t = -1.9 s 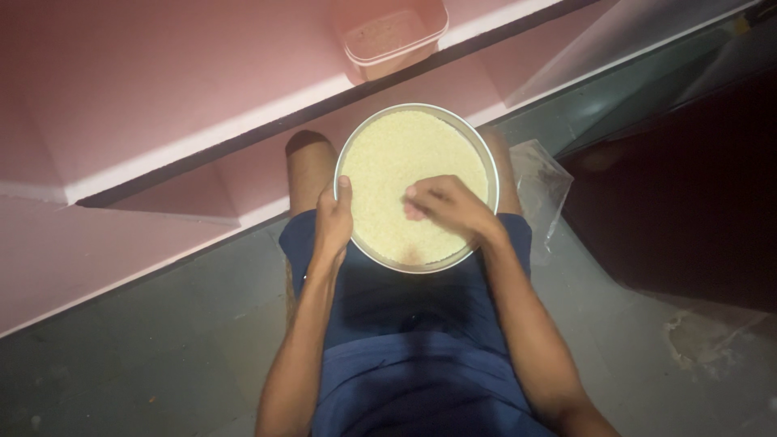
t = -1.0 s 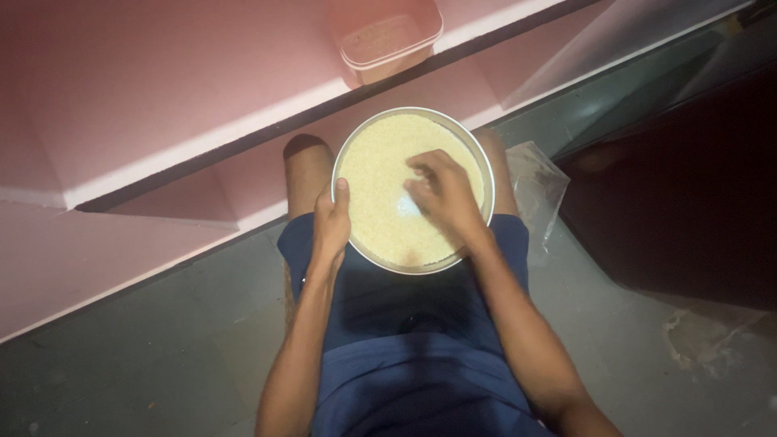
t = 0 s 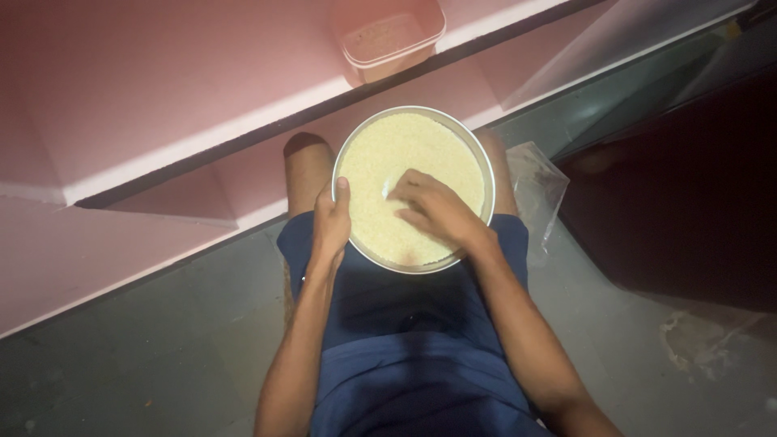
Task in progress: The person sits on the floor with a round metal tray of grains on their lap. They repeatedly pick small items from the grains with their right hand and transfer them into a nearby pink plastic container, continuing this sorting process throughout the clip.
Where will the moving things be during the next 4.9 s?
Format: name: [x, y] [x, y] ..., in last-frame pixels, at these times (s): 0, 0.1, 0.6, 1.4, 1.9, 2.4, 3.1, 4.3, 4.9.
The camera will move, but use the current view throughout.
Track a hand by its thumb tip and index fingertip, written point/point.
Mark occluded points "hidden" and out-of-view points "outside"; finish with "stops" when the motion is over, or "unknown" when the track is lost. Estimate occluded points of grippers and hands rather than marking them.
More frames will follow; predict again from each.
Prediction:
right hand: [400, 217]/[391, 200] [411, 215]/[408, 206] [383, 192]/[394, 143] [429, 184]/[426, 177] [403, 172]/[405, 172] [413, 183]/[418, 183] [397, 15]/[392, 4] [390, 180]/[411, 136] [430, 193]/[438, 201]

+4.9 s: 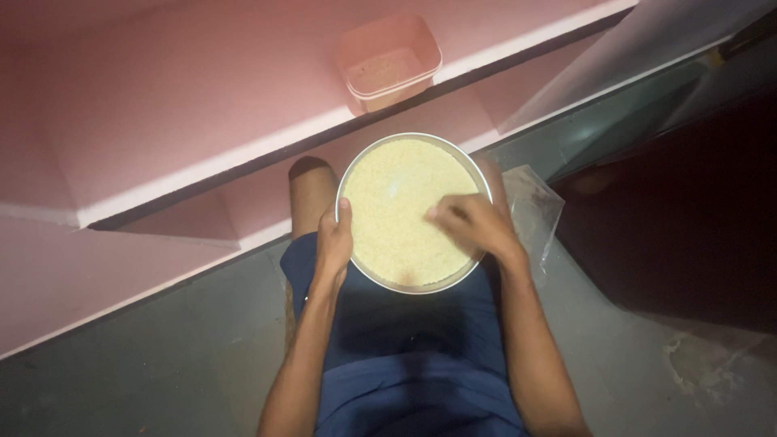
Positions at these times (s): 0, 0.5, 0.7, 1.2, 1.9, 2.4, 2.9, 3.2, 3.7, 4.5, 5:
right hand: [429, 215]/[437, 222] [436, 183]/[413, 174] [461, 171]/[443, 165] [398, 190]/[406, 162] [420, 220]/[430, 222] [409, 206]/[396, 193] [443, 193]/[446, 181] [409, 198]/[417, 167] [411, 222]/[420, 222] [452, 166]/[420, 167] [397, 195]/[402, 191]

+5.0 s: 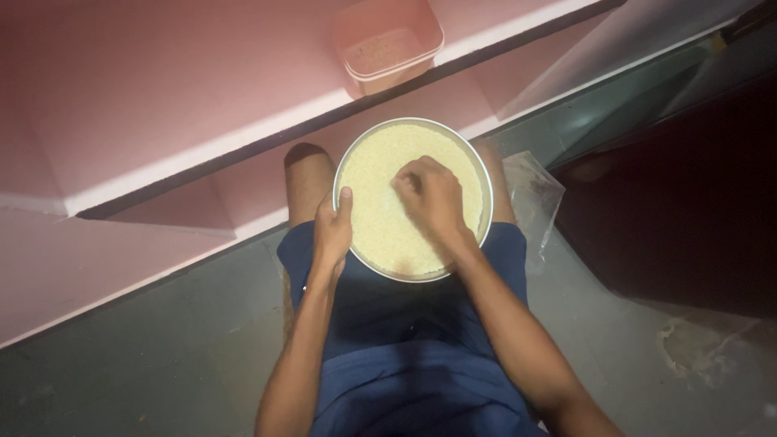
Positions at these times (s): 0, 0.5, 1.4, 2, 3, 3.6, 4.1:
right hand: [395, 182]/[400, 178] [404, 181]/[395, 182] [412, 75]/[416, 71] [451, 100]/[459, 102] [402, 208]/[408, 192] [422, 177]/[424, 158] [401, 188]/[392, 180]

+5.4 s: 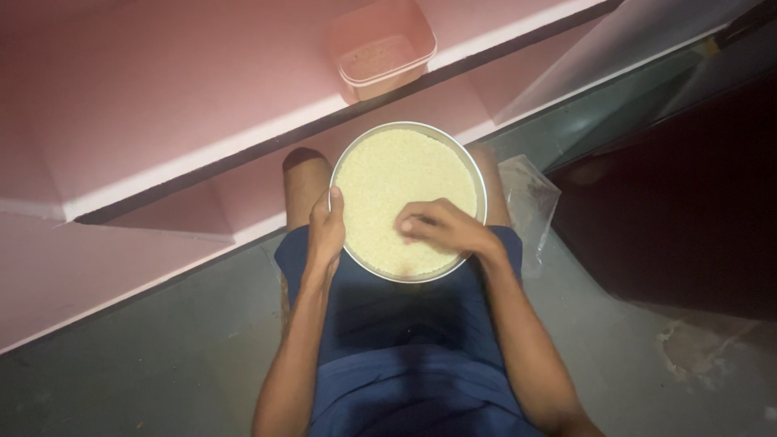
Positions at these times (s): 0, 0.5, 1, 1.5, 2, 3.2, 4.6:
right hand: [399, 226]/[397, 230] [429, 187]/[440, 169] [389, 228]/[377, 209] [358, 224]/[351, 197] [386, 223]/[384, 211] [410, 192]/[419, 171] [403, 208]/[403, 205]

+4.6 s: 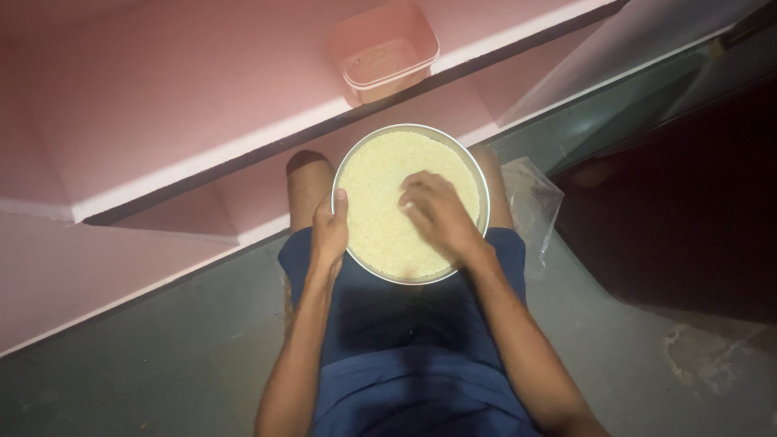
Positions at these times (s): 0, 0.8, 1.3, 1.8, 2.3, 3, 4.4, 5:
right hand: [405, 209]/[405, 206] [389, 181]/[390, 177] [393, 185]/[398, 183] [397, 185]/[400, 180] [398, 182]/[400, 175] [405, 22]/[400, 19] [427, 217]/[440, 186] [416, 201]/[423, 175]

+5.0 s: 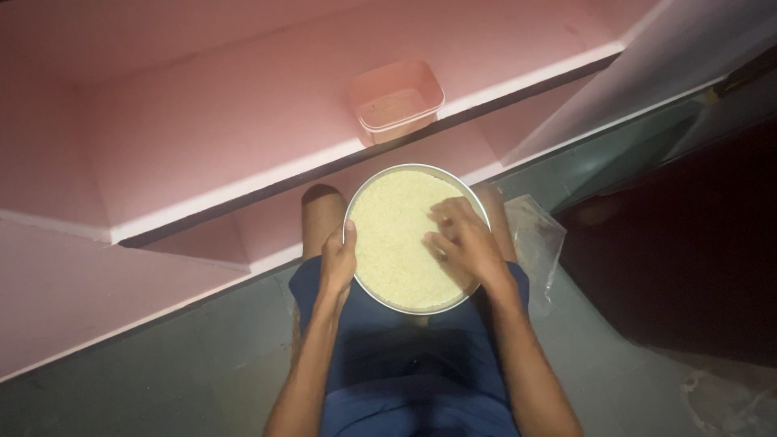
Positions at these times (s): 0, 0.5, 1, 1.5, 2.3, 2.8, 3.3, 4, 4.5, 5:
right hand: [424, 236]/[431, 211] [415, 270]/[410, 267] [431, 229]/[431, 208] [393, 219]/[412, 184] [414, 235]/[420, 223] [418, 238]/[429, 232] [432, 227]/[434, 233] [409, 231]/[409, 209] [418, 217]/[432, 187] [396, 241]/[390, 216]

